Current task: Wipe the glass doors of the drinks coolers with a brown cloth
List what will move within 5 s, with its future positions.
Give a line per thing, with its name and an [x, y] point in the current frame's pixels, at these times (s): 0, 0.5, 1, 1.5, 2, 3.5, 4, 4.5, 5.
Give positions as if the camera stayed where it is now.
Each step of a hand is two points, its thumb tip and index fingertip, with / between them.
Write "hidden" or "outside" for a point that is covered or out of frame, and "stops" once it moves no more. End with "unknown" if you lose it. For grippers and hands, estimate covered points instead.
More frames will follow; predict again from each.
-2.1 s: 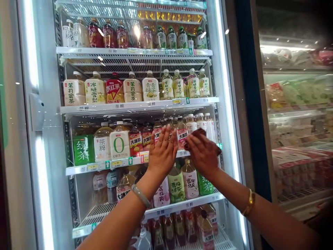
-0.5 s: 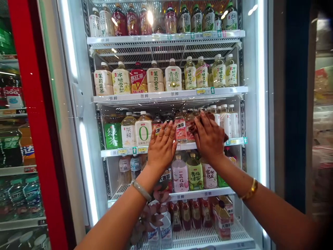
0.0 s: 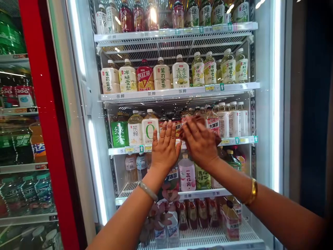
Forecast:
brown cloth: [200, 130] [177, 135] [162, 134] [150, 122] [138, 125] [126, 112] [134, 103] [136, 104] [142, 101]
left hand: [178, 143]/[175, 125] [159, 146]/[156, 129] [147, 147]/[150, 131] [133, 145]/[124, 130] [126, 149]/[121, 133] [121, 150]/[113, 134] [121, 150]/[111, 134] [121, 150]/[112, 134] [123, 142]/[118, 126]
right hand: [186, 135]/[181, 119] [167, 144]/[157, 132] [153, 146]/[141, 135] [142, 136]/[133, 124] [131, 138]/[128, 132] [127, 124]/[119, 111] [134, 116]/[127, 102] [136, 116]/[130, 102] [141, 116]/[134, 101]

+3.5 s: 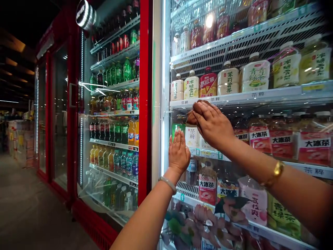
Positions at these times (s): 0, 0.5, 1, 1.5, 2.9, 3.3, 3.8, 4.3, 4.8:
brown cloth: [198, 115] [206, 107] [208, 107] [215, 105] [284, 89] [282, 81] [297, 81] [299, 75] outside
left hand: [185, 147]/[183, 132] [185, 147]/[182, 132] [185, 147]/[183, 132] [189, 140]/[187, 126] [209, 112]/[207, 97] [209, 112]/[206, 97] [210, 112]/[207, 96] [230, 108]/[229, 89] [274, 101]/[273, 78]
right hand: [197, 126]/[192, 113] [204, 118]/[199, 105] [206, 119]/[202, 105] [212, 119]/[207, 105] [267, 108]/[271, 84] [270, 103]/[271, 79] [280, 105]/[283, 80] [284, 99]/[288, 72] outside

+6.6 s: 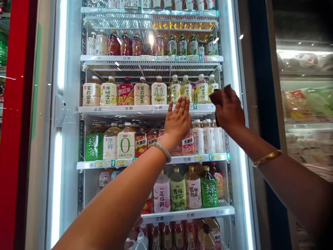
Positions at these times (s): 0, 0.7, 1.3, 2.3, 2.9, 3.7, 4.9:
brown cloth: [221, 97] [220, 114] [216, 109] [225, 128] [222, 134] [179, 164] [191, 193]
left hand: [189, 115]/[190, 100] [190, 115]/[190, 98] [203, 119]/[205, 103] [213, 127]/[217, 110] [200, 151]/[201, 133] [167, 178]/[166, 161] [169, 200]/[168, 181]
right hand: [215, 109]/[220, 92] [215, 122]/[217, 106] [215, 118]/[213, 103] [226, 136]/[224, 121] [218, 147]/[218, 129] [177, 174]/[174, 158] [186, 202]/[185, 186]

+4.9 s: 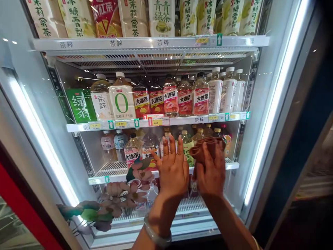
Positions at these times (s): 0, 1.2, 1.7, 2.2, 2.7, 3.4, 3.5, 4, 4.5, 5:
brown cloth: [207, 149] [239, 149] [239, 153] [231, 153] [230, 153] [218, 148] [203, 152] [208, 149] [210, 146] [210, 146]
left hand: [180, 157]/[180, 138] [209, 163]/[210, 144] [210, 163]/[208, 145] [201, 158]/[198, 140] [202, 162]/[198, 143] [184, 168]/[182, 149] [182, 168]/[179, 149] [182, 168]/[180, 150] [176, 169]/[174, 151] [167, 169]/[163, 151]
right hand: [199, 158]/[202, 142] [234, 158]/[237, 143] [232, 161]/[238, 146] [225, 162]/[228, 148] [224, 162]/[229, 147] [211, 159]/[219, 142] [198, 165]/[200, 148] [202, 161]/[209, 144] [203, 158]/[213, 141] [202, 158]/[211, 141]

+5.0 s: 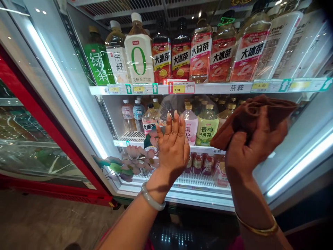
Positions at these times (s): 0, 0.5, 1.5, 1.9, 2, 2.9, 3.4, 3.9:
brown cloth: [252, 118] [242, 120] [233, 121] [240, 123] [246, 122] [271, 123] [266, 127] [258, 129]
right hand: [233, 134]/[258, 111] [225, 136]/[245, 113] [218, 138]/[232, 117] [226, 139]/[239, 118] [232, 138]/[250, 115] [255, 139]/[273, 117] [251, 143]/[272, 121] [251, 144]/[258, 123]

